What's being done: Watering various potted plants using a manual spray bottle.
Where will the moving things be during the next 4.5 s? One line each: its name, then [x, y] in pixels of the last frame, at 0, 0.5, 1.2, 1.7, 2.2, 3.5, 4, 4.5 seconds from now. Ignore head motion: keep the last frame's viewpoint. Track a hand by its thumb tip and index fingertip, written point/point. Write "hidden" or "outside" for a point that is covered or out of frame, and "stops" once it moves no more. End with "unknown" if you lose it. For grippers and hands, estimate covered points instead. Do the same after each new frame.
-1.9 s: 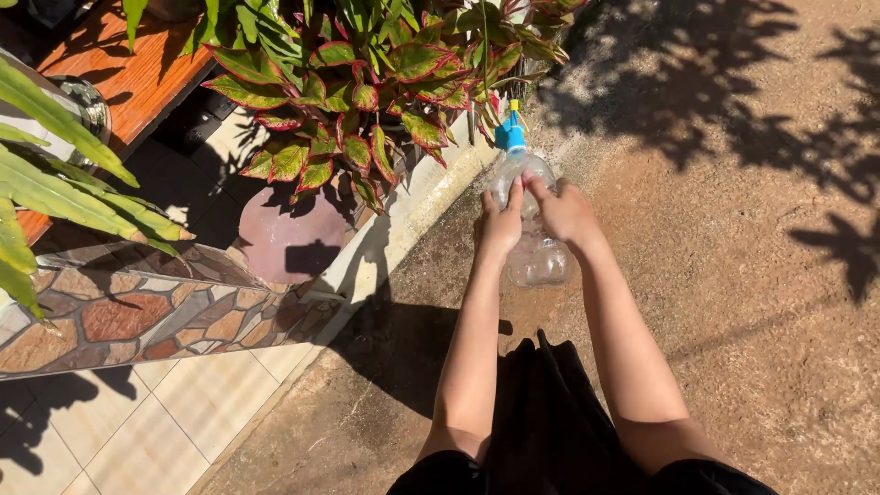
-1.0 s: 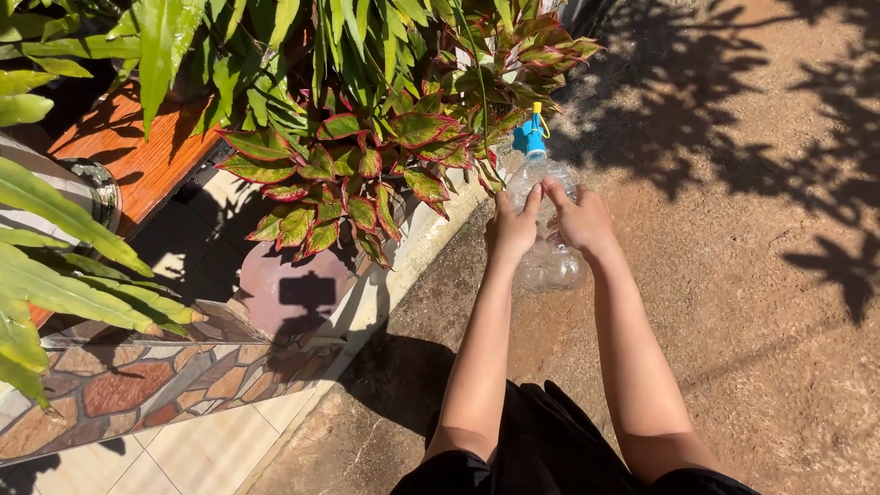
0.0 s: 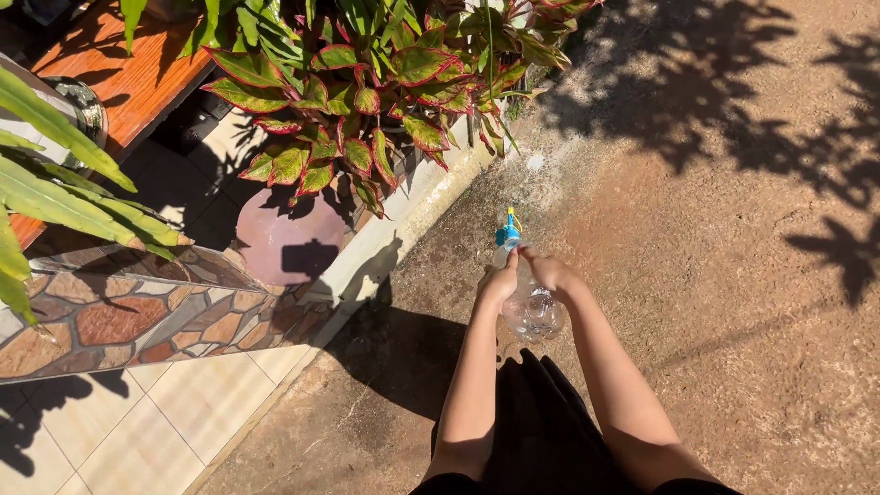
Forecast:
clear plastic bottle with blue sprinkler cap: [524, 282] [490, 196] [462, 193] [488, 286] [448, 197] [502, 186] [516, 241] [533, 182]
left hand: [523, 244]/[501, 271] [482, 174]/[460, 182] [453, 182]/[434, 184] [482, 245]/[456, 267] [438, 182]/[416, 180] [497, 170]/[468, 153] [521, 208]/[493, 220] [532, 166]/[504, 166]
right hand: [512, 249]/[525, 266] [484, 165]/[516, 176] [460, 172]/[484, 176] [472, 241]/[498, 264] [435, 179]/[466, 180] [513, 160]/[525, 162] [516, 202]/[540, 225] [541, 161]/[548, 177]

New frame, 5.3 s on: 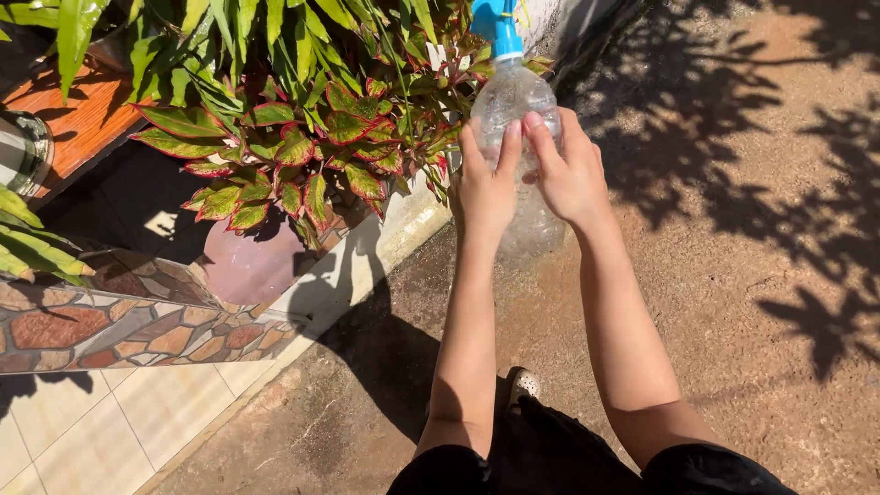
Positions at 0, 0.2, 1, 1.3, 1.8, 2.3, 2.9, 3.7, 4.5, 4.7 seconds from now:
clear plastic bottle with blue sprinkler cap: [518, 138] [526, 119] [542, 174] [570, 60] [531, 214] [480, 91] [423, 127] [387, 161] [306, 221] [311, 262]
left hand: [514, 129]/[486, 131] [526, 96]/[487, 95] [551, 147]/[518, 170] [572, 46]/[524, 33] [535, 167]/[502, 194] [470, 76]/[434, 71] [402, 119]/[379, 106] [367, 147]/[321, 136] [292, 232]/[262, 214] [287, 258]/[278, 264]
right hand: [525, 124]/[532, 141] [544, 89]/[545, 102] [546, 151]/[560, 170] [596, 37]/[588, 46] [526, 172]/[544, 199] [493, 68]/[495, 77] [420, 100]/[433, 89] [378, 133]/[384, 112] [304, 214]/[309, 188] [280, 253]/[318, 243]

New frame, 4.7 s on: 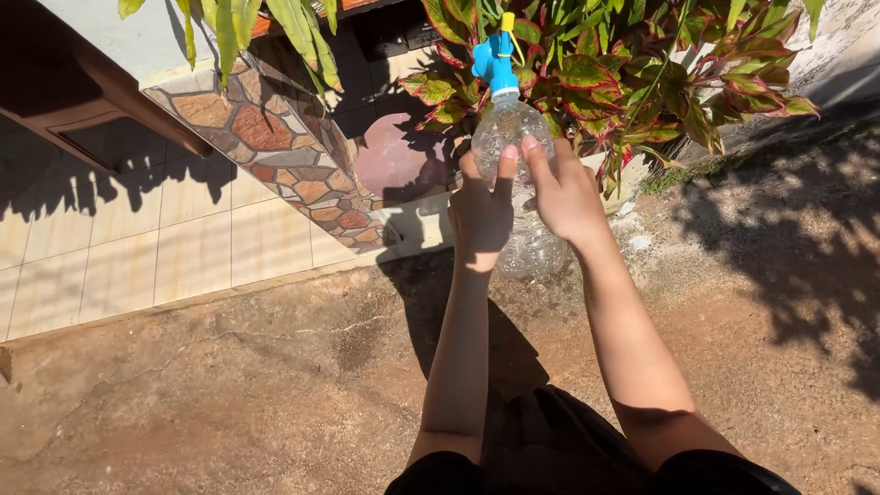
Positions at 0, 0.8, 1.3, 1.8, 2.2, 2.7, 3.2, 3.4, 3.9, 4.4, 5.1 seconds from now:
clear plastic bottle with blue sprinkler cap: [521, 168] [352, 197] [281, 171] [310, 211] [316, 228] [236, 223] [112, 187] [88, 177] [93, 160] [147, 163] [303, 180]
left hand: [512, 151]/[481, 158] [339, 177]/[330, 180] [268, 164]/[272, 149] [308, 222]/[296, 207] [319, 241]/[311, 225] [219, 235]/[230, 218] [91, 200]/[111, 185] [74, 192]/[92, 177] [80, 172]/[98, 161] [135, 172]/[157, 158] [297, 186]/[315, 173]
right hand: [519, 141]/[531, 156] [347, 173]/[387, 180] [268, 157]/[306, 149] [315, 222]/[340, 202] [321, 237]/[343, 210] [243, 227]/[252, 199] [129, 187]/[143, 162] [100, 174]/[108, 148] [108, 160]/[113, 138] [167, 179]/[183, 155] [313, 196]/[333, 175]

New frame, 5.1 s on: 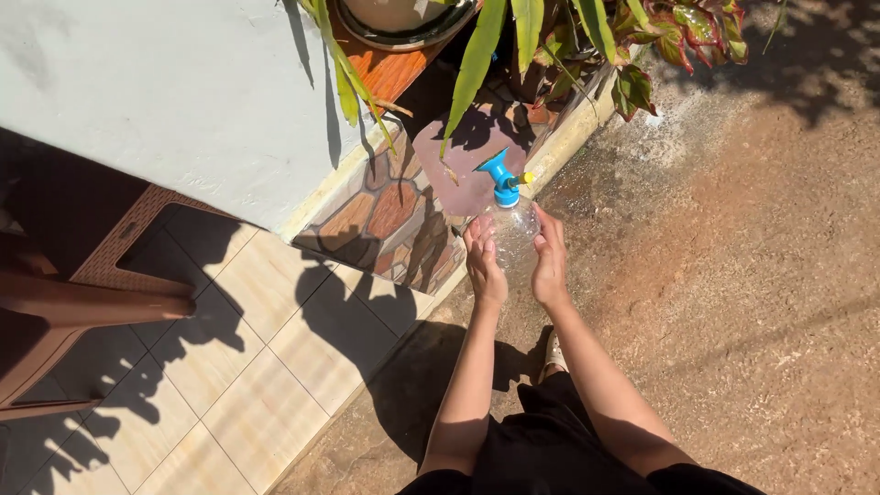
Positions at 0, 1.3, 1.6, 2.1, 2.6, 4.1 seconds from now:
clear plastic bottle with blue sprinkler cap: [512, 230] [468, 156] [475, 152] [475, 141] stops
left hand: [490, 243]/[480, 221] [475, 170]/[465, 158] [472, 161]/[457, 149] [474, 158]/[454, 144] [496, 173]/[474, 144] [744, 59]/[725, 10]
right hand: [541, 238]/[533, 204] [514, 153]/[502, 147] [497, 128]/[484, 125] [491, 117]/[484, 113] [506, 125]/[507, 108] [748, 50]/[749, 10]

